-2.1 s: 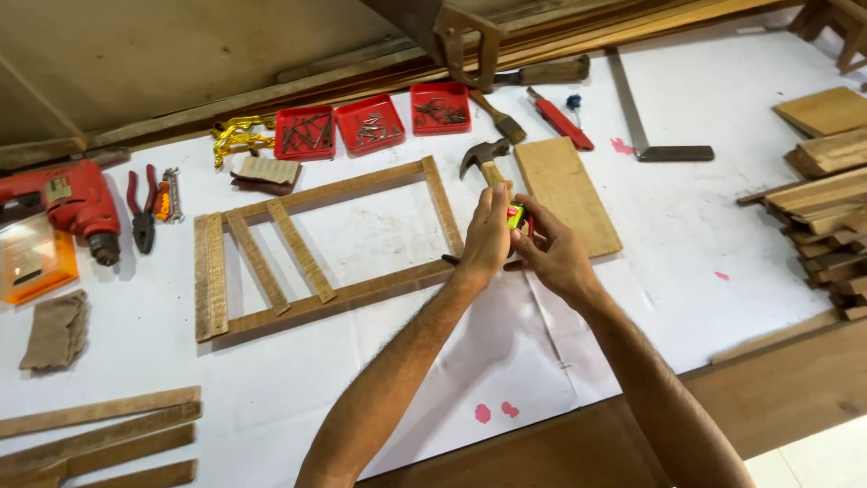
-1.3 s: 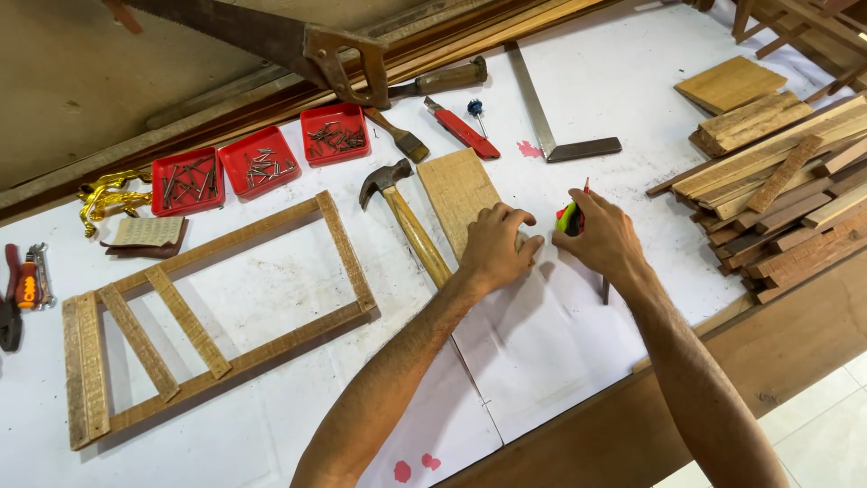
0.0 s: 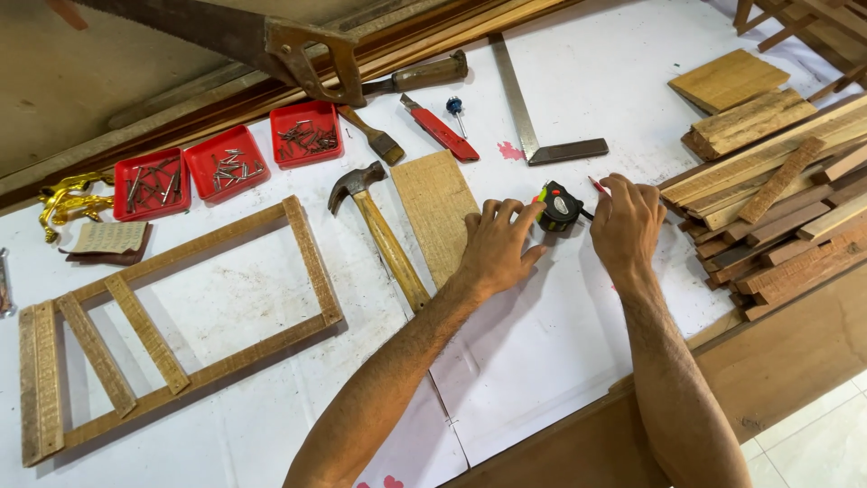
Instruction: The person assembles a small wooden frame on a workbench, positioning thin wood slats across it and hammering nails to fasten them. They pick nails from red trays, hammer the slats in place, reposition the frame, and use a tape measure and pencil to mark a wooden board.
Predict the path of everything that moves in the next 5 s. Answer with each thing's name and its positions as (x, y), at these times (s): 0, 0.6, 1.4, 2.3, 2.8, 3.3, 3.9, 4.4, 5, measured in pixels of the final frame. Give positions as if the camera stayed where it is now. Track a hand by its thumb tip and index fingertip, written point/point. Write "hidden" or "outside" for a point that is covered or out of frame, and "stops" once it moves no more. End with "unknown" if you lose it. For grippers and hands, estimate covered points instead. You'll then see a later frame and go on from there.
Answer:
flat wooden board: (436, 214) (445, 213) (441, 214) (312, 380) (256, 329) (241, 299) (234, 291) (237, 289) (221, 296)
wooden frame with slats: (180, 328) (180, 328) (174, 322) (176, 293) (188, 298) (192, 294) (204, 299) (215, 300) (214, 309)
left hand: (543, 254)/(540, 208) (402, 261)/(387, 238) (255, 378)/(229, 332) (217, 344)/(198, 317) (216, 359)/(203, 333) (212, 362)/(205, 339) (228, 394)/(203, 351) (231, 388)/(209, 353) (202, 398)/(170, 355)
right hand: (604, 198)/(604, 182) (445, 251)/(473, 197) (435, 214)/(469, 201) (295, 373)/(319, 349) (287, 404)/(268, 327) (275, 381)/(267, 340) (266, 364)/(263, 328) (273, 360)/(265, 330) (232, 370)/(231, 343)

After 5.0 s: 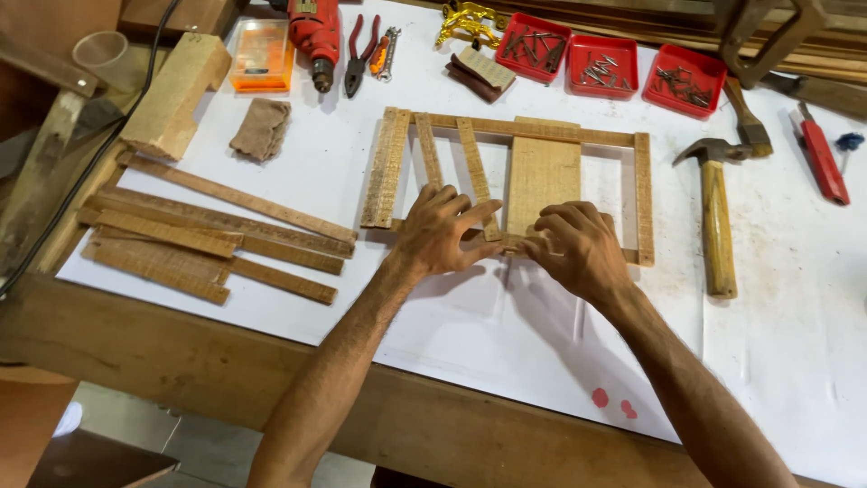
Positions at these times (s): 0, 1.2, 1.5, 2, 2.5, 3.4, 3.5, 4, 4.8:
flat wooden board: (545, 183) (560, 200) stops
short thin wooden slat: (160, 258) (195, 274) (180, 280) (174, 281) (134, 272) (422, 183) (468, 182) (531, 183) (533, 185)
left hand: (499, 256)/(494, 204) (181, 253)/(178, 244) (165, 255)/(163, 247) (176, 260)/(146, 255) (140, 267)/(118, 257) (427, 169)/(418, 160) (466, 173)/(456, 158) (516, 206)/(515, 179) (530, 132)/(537, 120)
right hand: (525, 250)/(538, 228) (219, 315)/(226, 288) (222, 296)/(239, 288) (212, 264)/(225, 257) (216, 262)/(228, 256) (424, 201)/(434, 200) (471, 196)/(479, 193) (528, 198)/(540, 180) (536, 199)/(545, 188)

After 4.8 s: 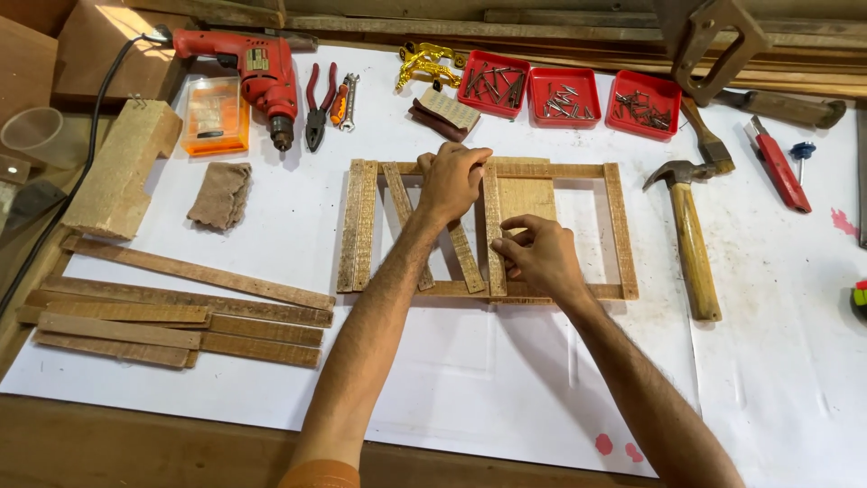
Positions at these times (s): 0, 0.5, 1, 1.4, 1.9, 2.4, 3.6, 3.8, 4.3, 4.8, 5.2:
short thin wooden slat: (493, 228) (496, 228) (496, 231) (496, 230) (496, 229) (496, 229) (494, 232) (493, 232) (493, 233) (487, 246) (485, 250)
left hand: (483, 171)/(489, 158) (487, 170)/(491, 157) (472, 172)/(486, 152) (469, 173)/(487, 153) (473, 172)/(485, 152) (478, 174)/(485, 155) (492, 176)/(489, 165) (491, 176)/(489, 165) (491, 180)/(487, 161) (489, 194)/(485, 176) (487, 199)/(483, 180)
right hand: (498, 242)/(506, 227) (494, 199)/(504, 175) (489, 191)/(497, 162) (489, 190)/(496, 162) (491, 190)/(496, 161) (489, 188)/(494, 159) (491, 187)/(492, 160) (491, 186)/(492, 161) (492, 187)/(500, 160) (487, 202)/(496, 174) (487, 205)/(495, 177)

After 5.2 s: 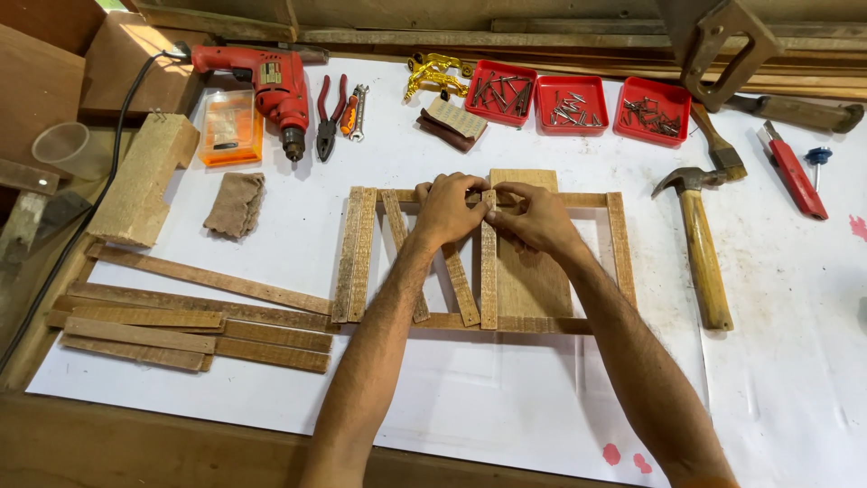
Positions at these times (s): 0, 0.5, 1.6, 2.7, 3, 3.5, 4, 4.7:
small metal nail: hidden hidden hidden hidden hidden (651, 124) (696, 134) (665, 201)
left hand: (491, 209)/(486, 190) (495, 197)/(490, 175) (656, 134)/(651, 125) (638, 129)/(639, 123) (638, 129)/(639, 125) (648, 126)/(647, 122) (699, 138)/(692, 127) (666, 208)/(664, 201)
right hand: (490, 215)/(499, 187) (502, 215)/(515, 183) (668, 126)/(662, 119) (662, 131)/(654, 123) (660, 132)/(651, 122) (662, 128)/(659, 121) (699, 136)/(697, 135) (676, 221)/(701, 219)

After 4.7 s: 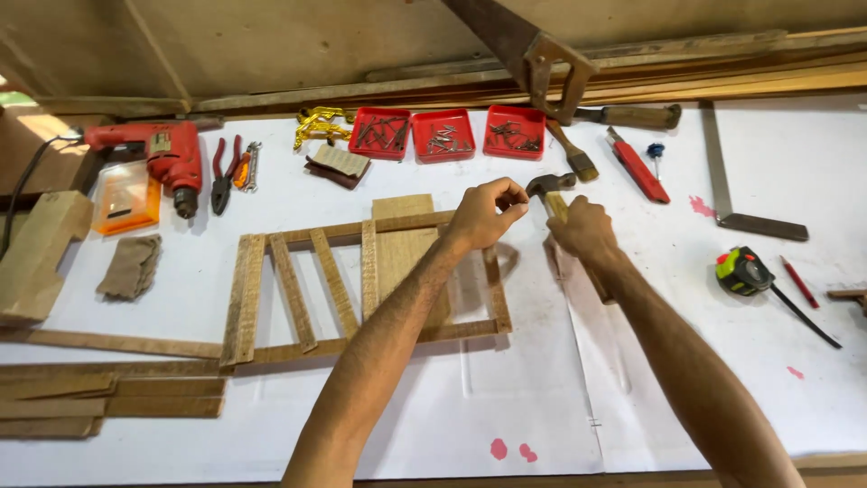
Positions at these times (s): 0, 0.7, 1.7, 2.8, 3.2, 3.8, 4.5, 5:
short thin wooden slat: (370, 281) (370, 281) (370, 281) (416, 264) (414, 265) (410, 268) stops
claw hammer with wooden handle: (569, 230) (458, 244) (453, 255) (442, 228) (441, 228) (439, 233) (440, 231) (448, 235)
small metal nail: (524, 202) (383, 207) (385, 210) (395, 202) (396, 201) (400, 208) stops
left hand: (526, 208)/(525, 202) (386, 210)/(383, 206) (386, 214)/(383, 209) (392, 200)/(390, 197) (392, 202)/(391, 198) (403, 211)/(401, 207) (401, 217)/(397, 213) (399, 214)/(394, 211)
right hand: (551, 220)/(575, 215) (427, 230)/(434, 228) (419, 239)/(428, 240) (408, 220)/(420, 212) (408, 220)/(417, 212) (406, 221)/(421, 211) (413, 210)/(425, 209) (413, 218)/(427, 227)

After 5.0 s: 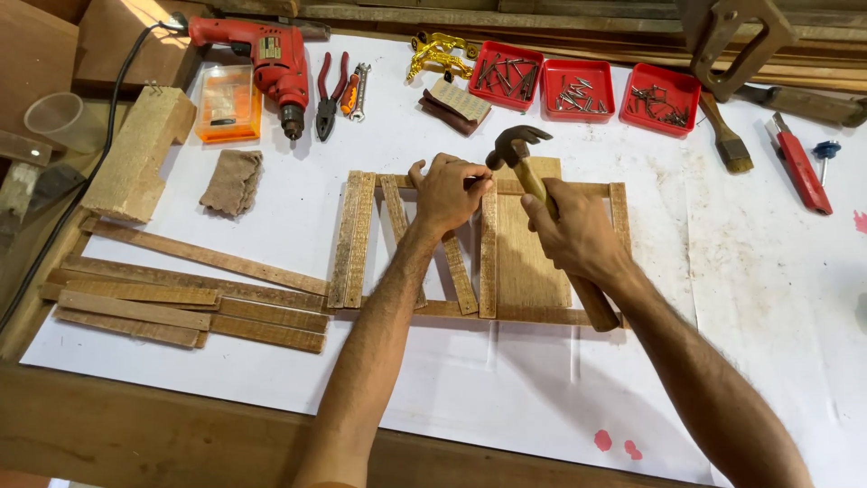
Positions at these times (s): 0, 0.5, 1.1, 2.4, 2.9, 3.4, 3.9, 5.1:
short thin wooden slat: (489, 249) (487, 251) (482, 249) (472, 255) stops
claw hammer with wooden handle: (554, 221) (549, 222) (548, 226) (538, 228) (530, 229) (533, 224) (534, 223) (537, 252)
left hand: (494, 183)/(487, 177) (491, 185)/(485, 179) (488, 184)/(482, 175) (470, 215)/(463, 202) (469, 213)/(463, 200) (469, 205)/(463, 198) (466, 210)/(461, 205) (480, 225)/(455, 193)
right hand: (525, 199)/(534, 210) (523, 202)/(534, 218) (518, 206)/(530, 222) (509, 203)/(522, 215) (508, 206)/(518, 215) (510, 208)/(520, 218) (508, 211)/(518, 219) (507, 256)/(532, 253)

